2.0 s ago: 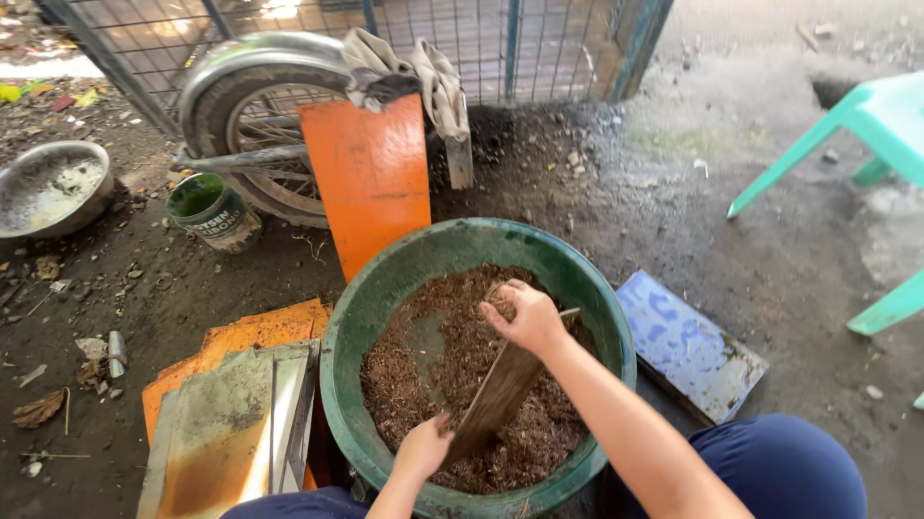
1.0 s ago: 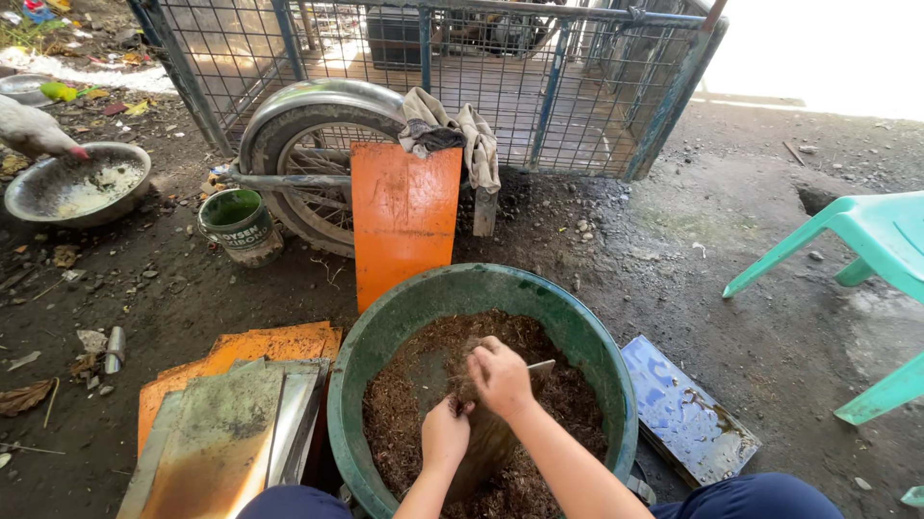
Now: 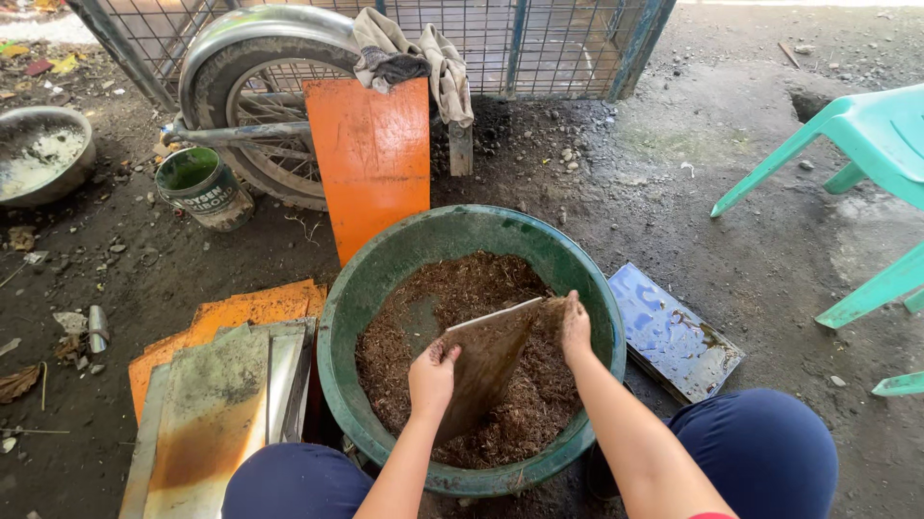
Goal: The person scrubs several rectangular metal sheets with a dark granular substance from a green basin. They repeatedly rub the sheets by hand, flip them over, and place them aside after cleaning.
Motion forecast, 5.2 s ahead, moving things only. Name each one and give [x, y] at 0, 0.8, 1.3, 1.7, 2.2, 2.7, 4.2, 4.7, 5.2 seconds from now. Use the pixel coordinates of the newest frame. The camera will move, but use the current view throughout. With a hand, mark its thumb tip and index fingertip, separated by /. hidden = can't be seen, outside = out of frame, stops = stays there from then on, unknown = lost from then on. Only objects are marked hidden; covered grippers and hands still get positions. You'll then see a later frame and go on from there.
rectangular metal sheet: [484, 365] [503, 380] [493, 393] [475, 390] [470, 400] [465, 411] [450, 396] [448, 389] [446, 387]
left hand: [458, 346]/[451, 341] [477, 367]/[467, 360] [468, 379]/[465, 369] [436, 379]/[430, 378] [415, 379]/[414, 379] [408, 394]/[405, 398] [373, 384]/[374, 399] [369, 379]/[379, 384] [375, 373]/[371, 365]
right hand: [578, 280]/[565, 289] [503, 276]/[502, 282] [519, 311]/[515, 310] [583, 297]/[565, 312] [437, 353]/[426, 345] [437, 365]/[433, 361] [451, 380]/[448, 376] [426, 411]/[429, 394] [474, 379]/[478, 364]

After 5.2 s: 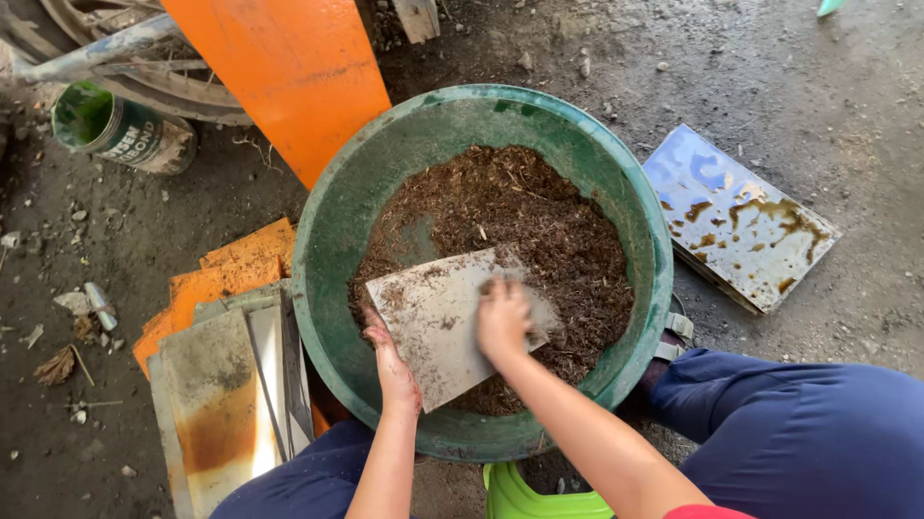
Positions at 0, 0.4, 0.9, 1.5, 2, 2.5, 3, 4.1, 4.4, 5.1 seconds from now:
rectangular metal sheet: [455, 320] [462, 326] [465, 324] [476, 302] [481, 298] [468, 302] [421, 333] [387, 305] [365, 331] [20, 398]
left hand: [366, 329]/[367, 307] [374, 337]/[376, 325] [385, 332]/[385, 324] [365, 325]/[393, 294] [375, 325]/[401, 292] [433, 317]/[431, 309] [386, 382]/[379, 357] [358, 371]/[346, 347] [294, 419]/[285, 386] outside
right hand: [489, 298]/[491, 277] [409, 281]/[403, 261] [532, 294]/[535, 276] [446, 334]/[439, 323] [419, 329]/[411, 315] [467, 321]/[461, 304] [492, 224]/[478, 221] [473, 269]/[474, 251] [521, 237]/[517, 242] [530, 305]/[531, 288]

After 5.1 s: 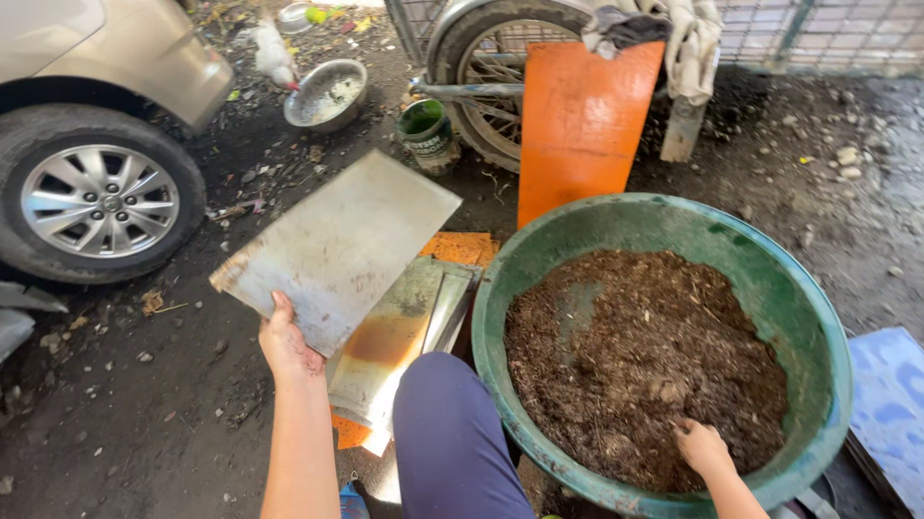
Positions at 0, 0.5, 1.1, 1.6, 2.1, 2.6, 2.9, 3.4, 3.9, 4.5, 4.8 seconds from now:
rectangular metal sheet: [341, 248] [388, 338] [392, 328] stops
rectangular metal sheet: [892, 411] [892, 411] [892, 411] [892, 411] [892, 411] outside outside outside outside [652, 276] [570, 273]
left hand: [276, 288]/[281, 280] [331, 349]/[350, 365] [536, 283]/[536, 228] [510, 324]/[514, 280] [532, 330]/[535, 287] [529, 330]/[531, 288] [532, 329]/[533, 287] [547, 316]/[548, 274] [567, 301]/[560, 260] [531, 234]/[551, 254] [509, 275]/[514, 281]
right hand: [664, 415]/[670, 404] [672, 422]/[671, 411] [836, 364]/[848, 352] outside outside outside outside outside outside [780, 364]/[768, 351] [680, 346]/[662, 347]

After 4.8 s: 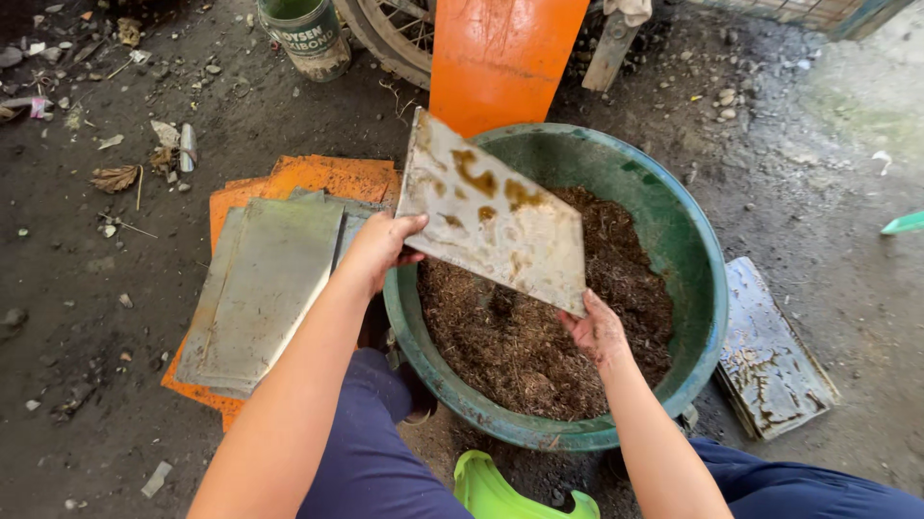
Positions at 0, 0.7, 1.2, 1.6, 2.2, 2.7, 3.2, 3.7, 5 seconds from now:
rectangular metal sheet: [491, 213] [380, 218] [438, 226] [533, 275] [541, 275] [559, 275] [557, 294] [591, 325] [597, 327]
left hand: [423, 217]/[428, 222] [331, 232]/[333, 235] [392, 227]/[396, 227] [501, 285]/[501, 284] [522, 277]/[496, 264] [550, 292]/[530, 269] [526, 280]/[498, 261] [549, 347]/[532, 306] [555, 355]/[537, 310]
right hand: [588, 283]/[570, 283] [486, 411]/[452, 369] [545, 383]/[519, 363] [567, 297]/[591, 260] [543, 288]/[558, 283] [552, 284]/[556, 278] [529, 282]/[524, 265] [609, 293]/[614, 293] [604, 304]/[615, 295]

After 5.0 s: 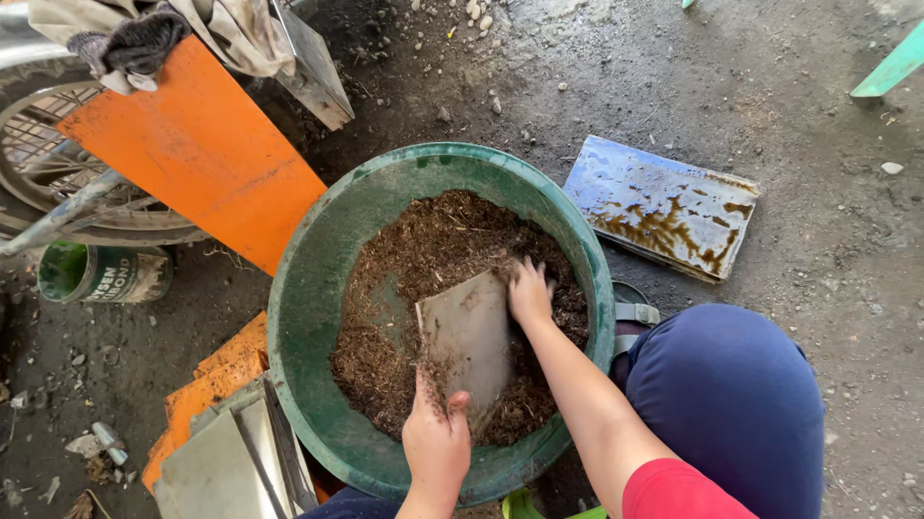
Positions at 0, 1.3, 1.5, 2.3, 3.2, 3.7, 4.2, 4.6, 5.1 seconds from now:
rectangular metal sheet: [466, 343] [443, 337] [445, 339] [436, 341] [435, 341] [428, 329] [440, 332] [428, 330] [437, 330]
left hand: [462, 388]/[422, 360] [420, 348]/[386, 333] [427, 352]/[390, 341] [418, 348]/[376, 343] [375, 349]/[382, 340] [370, 335]/[372, 313] [385, 322]/[383, 303] [347, 346]/[350, 326] [362, 341]/[374, 314]
right hand: [508, 270]/[513, 252] [490, 287]/[512, 262] [529, 250]/[527, 240] [658, 259]/[656, 270] [528, 374]/[520, 310] [443, 362]/[460, 326] [384, 314]/[389, 297] [466, 367]/[461, 349] [450, 418]/[438, 387]

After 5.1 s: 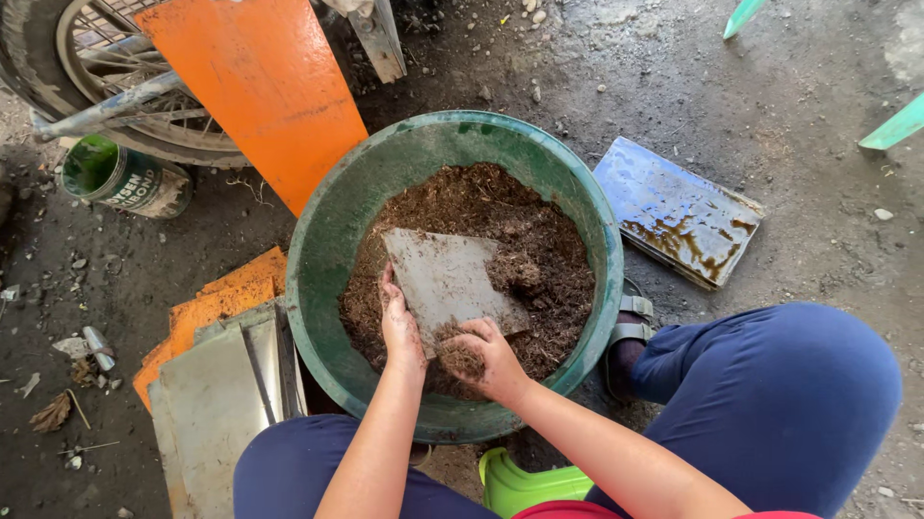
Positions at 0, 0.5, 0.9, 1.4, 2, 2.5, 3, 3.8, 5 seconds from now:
rectangular metal sheet: [452, 288] [446, 292] [456, 308] [457, 360] [458, 373] [457, 361] [438, 368] [349, 297] [437, 307]
left hand: [383, 283]/[394, 264] [422, 279]/[406, 267] [429, 315]/[427, 310] [425, 376]/[425, 364] [435, 407]/[431, 395] [427, 385]/[425, 371] [397, 416]/[394, 391] [304, 353]/[284, 335] [375, 314]/[379, 313]
right hand: [452, 369]/[448, 337] [489, 273]/[499, 261] [436, 284]/[434, 262] [504, 300]/[532, 295] [491, 269]/[497, 268] [432, 291]/[434, 271] [519, 251]/[503, 252] [529, 329]/[518, 302] [505, 294]/[501, 267]

